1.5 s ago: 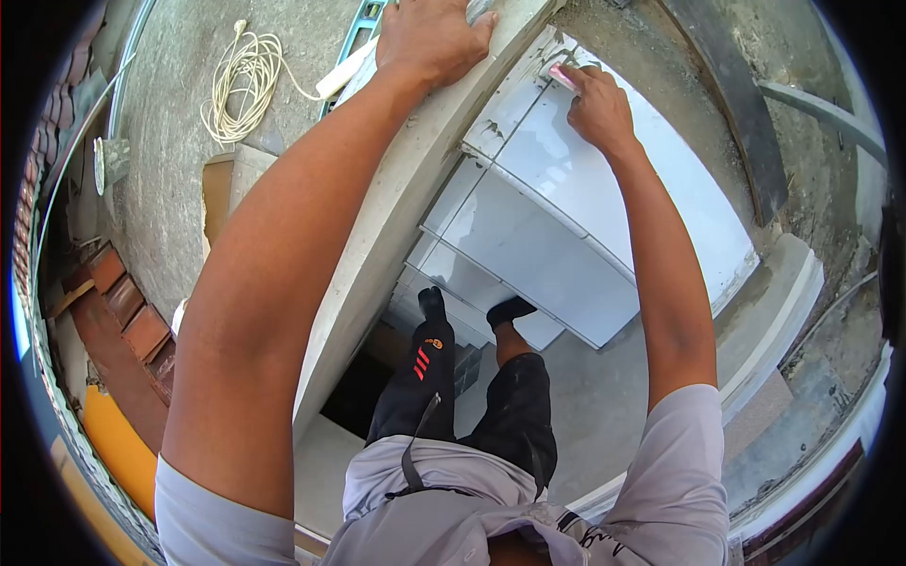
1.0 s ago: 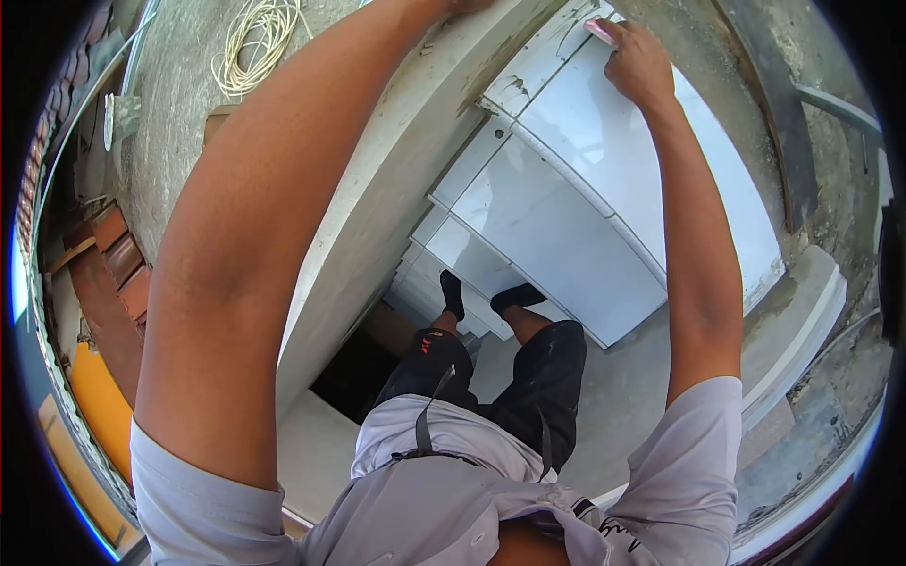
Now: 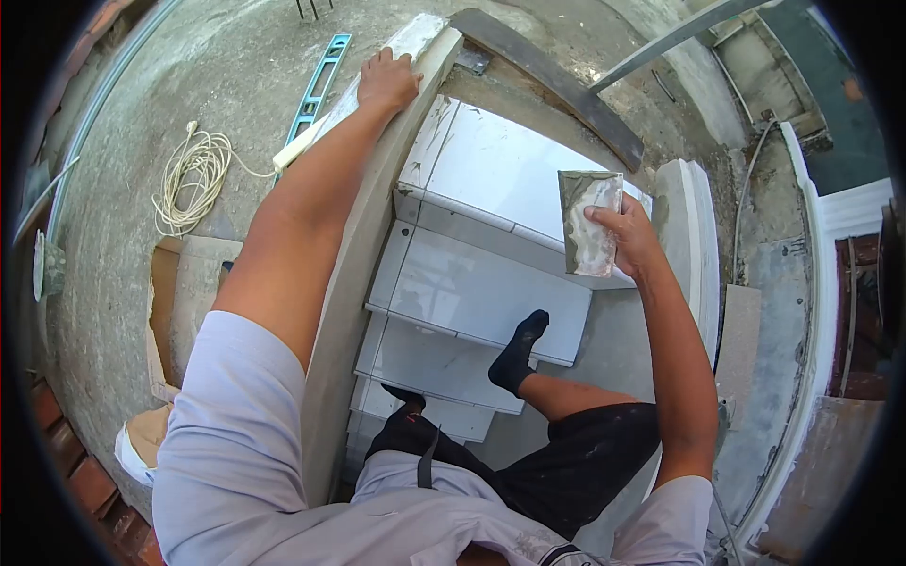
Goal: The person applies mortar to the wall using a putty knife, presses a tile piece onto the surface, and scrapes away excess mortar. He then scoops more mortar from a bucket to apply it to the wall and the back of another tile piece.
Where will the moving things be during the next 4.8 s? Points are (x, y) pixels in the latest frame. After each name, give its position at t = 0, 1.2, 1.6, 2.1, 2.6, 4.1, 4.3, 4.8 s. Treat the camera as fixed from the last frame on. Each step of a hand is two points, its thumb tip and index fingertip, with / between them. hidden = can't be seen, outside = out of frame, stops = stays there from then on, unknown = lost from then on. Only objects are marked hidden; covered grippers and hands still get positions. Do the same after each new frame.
flat white-pink spreader piece with mortar edge: (590, 222) (421, 159) (415, 187) (445, 174) (433, 167) (449, 146) (462, 102) (468, 110)
left hand: (423, 76)/(407, 60) (382, 296)/(369, 282) (387, 344)/(377, 327) (384, 364)/(378, 350) (405, 348)/(400, 334) (344, 195)/(385, 202) stops
right hand: (587, 208)/(581, 197) (439, 159)/(420, 151) (437, 185)/(415, 177) (469, 176)/(442, 173) (454, 176)/(424, 172) (462, 156)/(444, 143) (474, 116)/(461, 101) (478, 121)/(462, 107)

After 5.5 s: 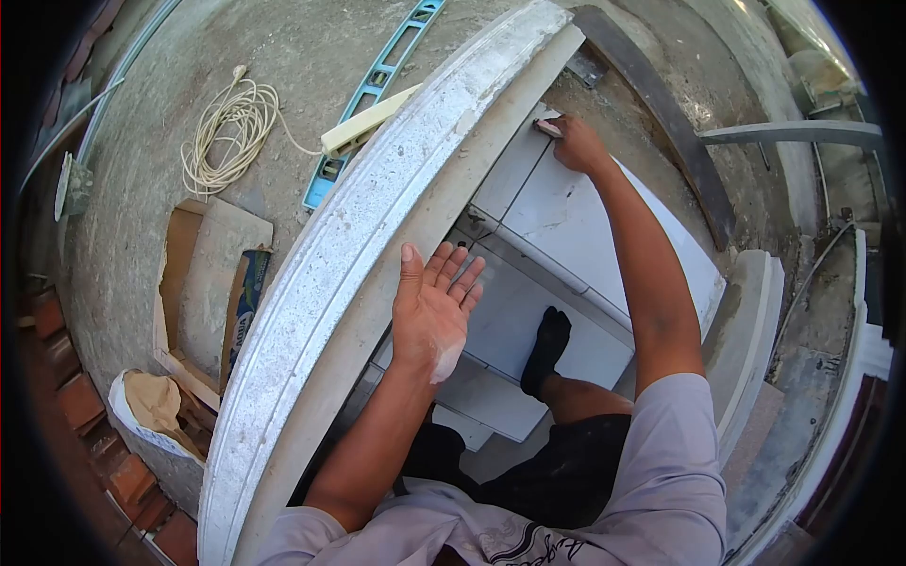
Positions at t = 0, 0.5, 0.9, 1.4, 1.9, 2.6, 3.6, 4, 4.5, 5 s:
flat white-pink spreader piece with mortar edge: (548, 123) (551, 102) (490, 185) (502, 223) (568, 204) (504, 293) outside (687, 561) (659, 517) (650, 531)
left hand: (400, 247)/(455, 248) (401, 246)/(457, 246) (405, 245)/(458, 248) (407, 246)/(458, 251) (409, 246)/(458, 249) (415, 248)/(459, 253) (526, 500)/(532, 488) (512, 454)/(511, 442) (589, 510)/(577, 497) (578, 510)/(567, 498)
right hand: (565, 144)/(548, 121) (554, 123)/(550, 109) (506, 214)/(491, 180) (514, 248)/(498, 215) (570, 224)/(564, 206) (513, 322)/(509, 291) outside/(639, 556) (690, 557)/(693, 551) (654, 528)/(654, 524) (653, 521)/(654, 512)

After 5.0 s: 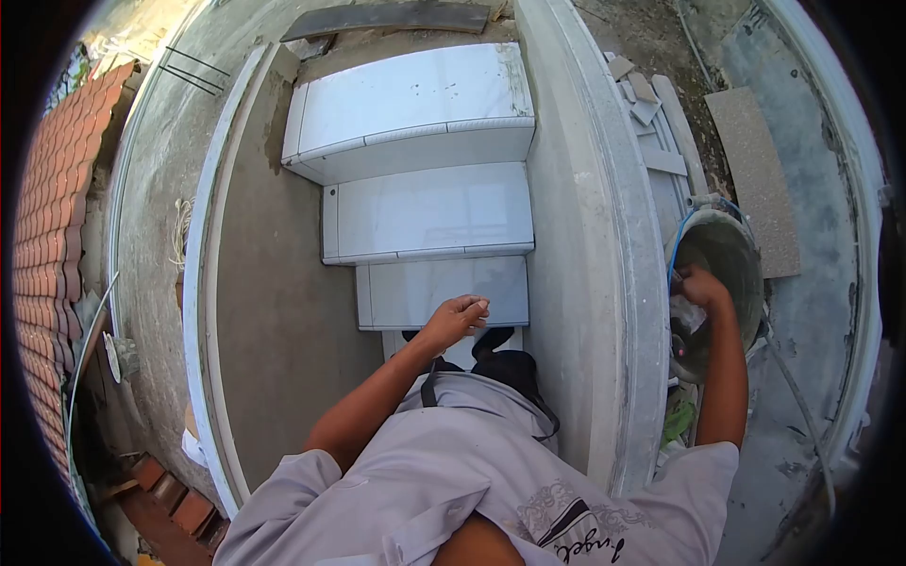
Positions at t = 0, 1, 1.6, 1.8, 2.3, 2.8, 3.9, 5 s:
flat white-pink spreader piece with mortar edge: (687, 311) (757, 263) (496, 191) (499, 189) (502, 178) (505, 175) (523, 141) (491, 184)
left hand: (484, 302)/(486, 304) (413, 235)/(426, 241) (456, 116)/(455, 101) (465, 110)/(467, 93) (465, 112)/(468, 94) (484, 113)/(486, 92) (492, 115)/(494, 93) (465, 185)/(473, 184)
right hand: (671, 292)/(671, 284) (771, 255)/(759, 240) (512, 178)/(511, 167) (508, 181)/(511, 172) (507, 174)/(515, 169) (506, 169)/(513, 164) (506, 153)/(532, 141) (676, 240)/(685, 250)

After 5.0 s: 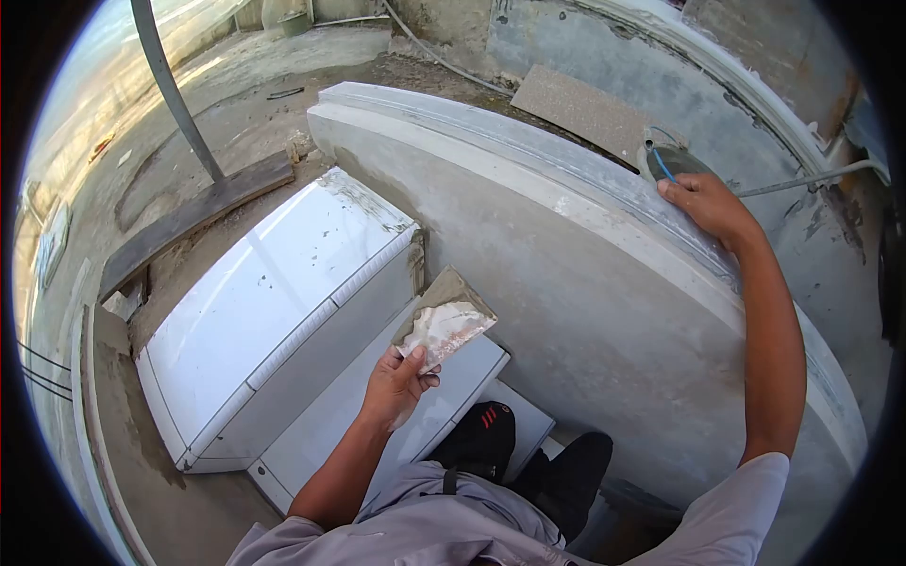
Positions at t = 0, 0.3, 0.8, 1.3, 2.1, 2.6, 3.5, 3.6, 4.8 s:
flat white-pink spreader piece with mortar edge: (444, 321) (505, 337) (468, 370) (379, 431) outside outside (375, 411) (384, 415) (377, 422)
green mortar bucket with blue handle: (677, 166) (714, 201) (699, 191) (798, 34) (99, 198) (155, 235) (194, 299) (165, 295) (233, 242)
putty knife with red-black handle: hidden hidden hidden hidden (233, 223) (233, 223) (233, 223) (233, 223) (244, 241)
left hand: (418, 348)/(424, 340) (484, 363)/(485, 350) (461, 433)/(457, 418) (371, 519)/(364, 491) outside outside (353, 416)/(360, 412) stops
right hand: (671, 180)/(674, 185) (757, 158)/(749, 164) (749, 122)/(741, 120) unknown

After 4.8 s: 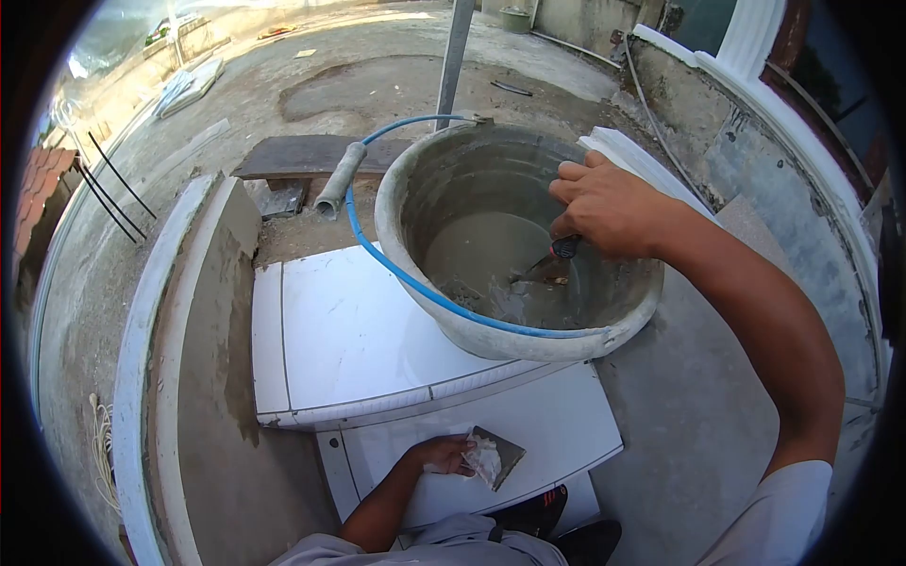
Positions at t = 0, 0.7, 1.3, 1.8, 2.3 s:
flat white-pink spreader piece with mortar edge: (491, 457) (490, 454) (508, 442) (523, 433) (525, 436)
putty knife with red-black handle: (548, 263) (583, 232) (704, 336) (607, 399) (609, 405)
left hand: (471, 445)/(484, 444) (470, 441)/(484, 443) (486, 439)/(492, 437) (505, 433)/(503, 429) (512, 430)/(510, 427)
right hand: (593, 242)/(569, 241) (632, 242)/(609, 214) (700, 378)/(696, 359) (602, 421)/(618, 404) (605, 421)/(621, 402)

